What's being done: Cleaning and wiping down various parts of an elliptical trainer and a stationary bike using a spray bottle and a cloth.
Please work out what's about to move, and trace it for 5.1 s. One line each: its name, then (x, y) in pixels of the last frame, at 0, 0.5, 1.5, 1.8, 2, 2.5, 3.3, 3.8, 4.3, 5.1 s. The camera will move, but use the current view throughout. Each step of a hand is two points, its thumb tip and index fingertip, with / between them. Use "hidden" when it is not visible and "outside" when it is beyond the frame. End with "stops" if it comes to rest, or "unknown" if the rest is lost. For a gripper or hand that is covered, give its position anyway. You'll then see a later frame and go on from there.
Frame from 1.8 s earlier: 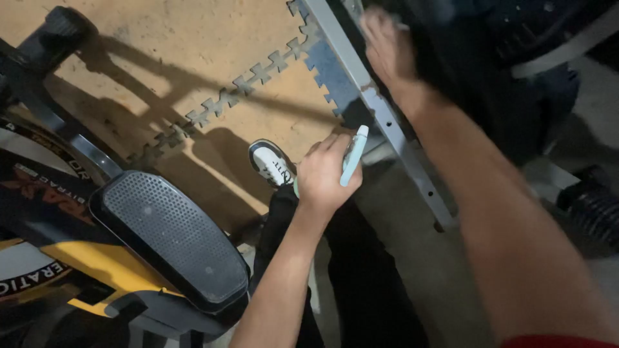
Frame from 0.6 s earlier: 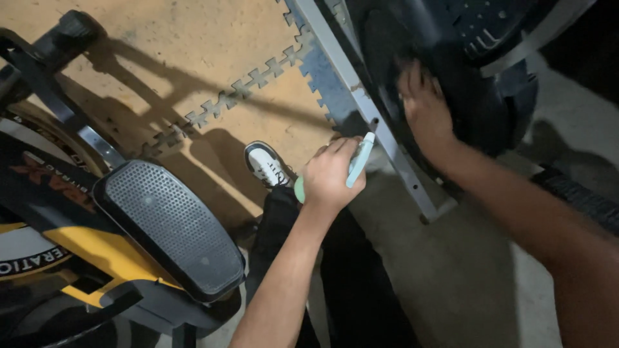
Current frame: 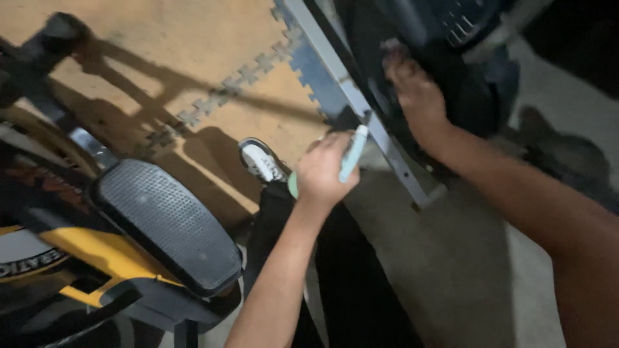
green spray bottle with pale blue trigger head: (340, 162) (346, 168) (362, 165) (363, 166) (366, 165) (373, 167) (430, 166) (422, 160) (433, 168) (438, 197)
red and white cleaning cloth: (393, 54) (381, 61) (365, 81) (390, 128) (393, 113) (408, 135) (451, 162) (440, 76) (455, 121) (461, 137)
left hand: (349, 158)/(350, 135) (356, 162)/(361, 141) (370, 163)/(372, 143) (369, 165)/(373, 146) (376, 166)/(377, 147) (382, 161)/(382, 149) (440, 165)/(440, 154) (432, 154)/(430, 143) (443, 159)/(449, 137) (452, 191)/(449, 172)
right hand: (403, 77)/(403, 66) (392, 92)/(386, 73) (368, 104)/(366, 90) (390, 132)/(388, 121) (385, 124)/(386, 117) (408, 157)/(411, 151) (434, 176)/(465, 156) (432, 108)/(454, 74) (431, 150)/(471, 123) (451, 157)/(466, 150)

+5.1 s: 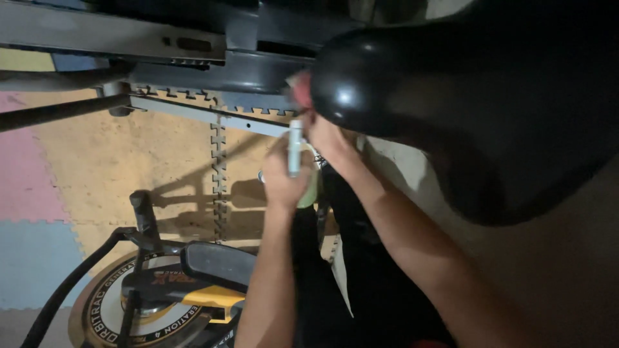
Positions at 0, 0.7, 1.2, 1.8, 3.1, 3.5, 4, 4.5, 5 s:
green spray bottle with pale blue trigger head: (299, 167) (347, 161) (325, 164) (316, 167) (284, 168) (282, 171) (274, 176) (255, 181) (250, 186)
red and white cleaning cloth: (302, 90) (408, 116) (353, 94) (376, 92) (319, 83) (320, 79) (317, 76) (297, 83) (251, 67)
left hand: (306, 154)/(301, 136) (356, 164)/(346, 169) (329, 161)/(325, 141) (325, 161)/(317, 147) (290, 162)/(283, 149) (284, 168)/(277, 150) (278, 170)/(270, 154) (257, 173)/(248, 155) (251, 178)/(243, 161)
right hand: (315, 108)/(317, 94) (384, 91)/(385, 88) (355, 100)/(361, 81) (379, 92)/(384, 73) (313, 104)/(324, 67) (308, 104)/(328, 59) (303, 107)/(321, 80) (299, 106)/(290, 64) (256, 99)/(232, 58)

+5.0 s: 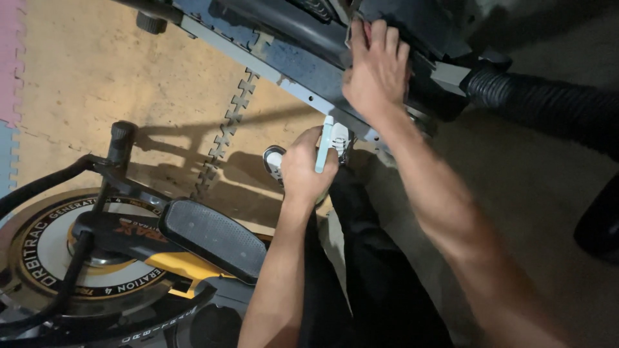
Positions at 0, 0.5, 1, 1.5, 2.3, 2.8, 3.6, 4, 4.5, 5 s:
green spray bottle with pale blue trigger head: (323, 157) (323, 162) (324, 166) (318, 165) (329, 169) (325, 138) (220, 46) outside outside outside
red and white cleaning cloth: (370, 38) (371, 40) (364, 57) (365, 60) (415, 78) (386, 60) outside outside outside outside
left hand: (329, 149)/(325, 128) (330, 155)/(325, 135) (331, 161)/(326, 139) (327, 162)/(323, 141) (337, 160)/(329, 135) (331, 121)/(315, 95) (233, 29)/outside outside outside outside
right hand: (353, 72)/(359, 21) (362, 74)/(360, 18) (342, 77)/(335, 30) (349, 70)/(351, 29) (392, 96)/(378, 63) (370, 88)/(357, 48) outside outside outside outside

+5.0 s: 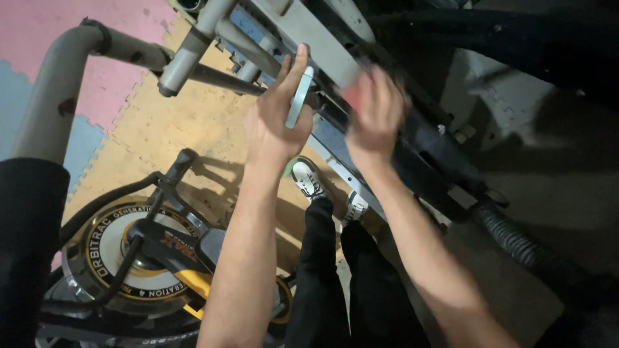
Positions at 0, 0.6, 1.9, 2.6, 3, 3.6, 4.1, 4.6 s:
green spray bottle with pale blue trigger head: (296, 114) (306, 126) (398, 192) (389, 193) (390, 195) (378, 198) (378, 237) outside
red and white cleaning cloth: (366, 93) (375, 94) (440, 132) (440, 129) (416, 110) (437, 141) (442, 183) (468, 269)
left hand: (296, 109)/(299, 43) (304, 108)/(303, 53) (400, 194)/(403, 155) (394, 193)/(396, 153) (394, 195)/(394, 152) (390, 191)/(391, 152) (393, 224)/(388, 180) outside
right hand: (360, 108)/(367, 74) (341, 108)/(354, 62) (414, 135)/(419, 108) (421, 125)/(425, 105) (415, 115)/(410, 103) (413, 144)/(413, 130) (429, 193)/(430, 182) (446, 267)/(441, 255)

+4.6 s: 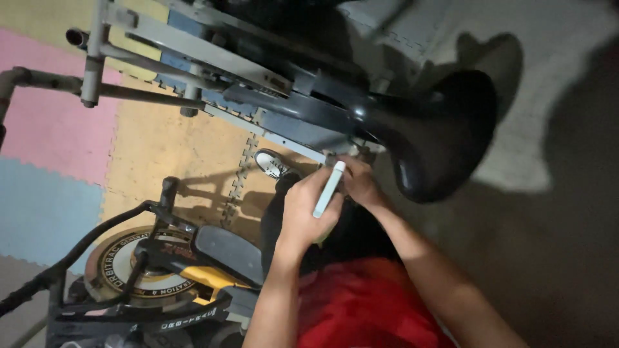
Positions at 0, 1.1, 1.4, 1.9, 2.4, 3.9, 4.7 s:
green spray bottle with pale blue trigger head: (326, 199) (389, 246) (374, 246) (360, 242) (303, 242) (409, 172) (404, 166)
red and white cleaning cloth: (358, 159) (464, 107) (441, 104) (452, 96) (365, 113) (474, 142) (469, 158)
left hand: (338, 193)/(338, 175) (400, 252)/(400, 222) (385, 245)/(389, 216) (370, 236)/(377, 202) (315, 242)/(331, 201) (413, 190)/(445, 150) (413, 171)/(420, 139)
right hand: (340, 164)/(336, 158) (445, 118)/(467, 86) (400, 94)/(402, 86) (451, 87)/(462, 69) (348, 128)/(362, 91) (473, 137)/(487, 127) (446, 167)/(473, 149)

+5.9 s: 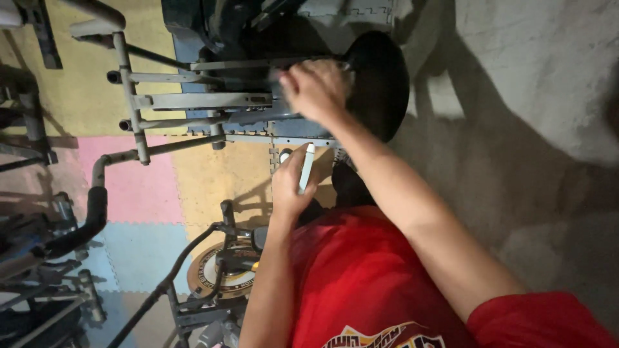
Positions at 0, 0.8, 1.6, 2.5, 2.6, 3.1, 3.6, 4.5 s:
green spray bottle with pale blue trigger head: (306, 173) (278, 185) (330, 183) (322, 134) (317, 131) (322, 134) (332, 133) (331, 135)
red and white cleaning cloth: (302, 81) (365, 120) (367, 181) (368, 145) (365, 133) (360, 97) (376, 105) (364, 121)
left hand: (313, 173)/(307, 143) (286, 185)/(291, 169) (341, 178)/(338, 172) (328, 135)/(337, 122) (324, 130)/(329, 122) (327, 129)/(340, 106) (340, 129)/(343, 122) (340, 131)/(346, 120)
right hand: (289, 82)/(306, 91) (346, 125)/(380, 107) (365, 180)/(373, 175) (358, 146)/(365, 145) (353, 133)/(359, 130) (349, 104)/(361, 95) (350, 104)/(351, 97) (349, 114)/(352, 111)

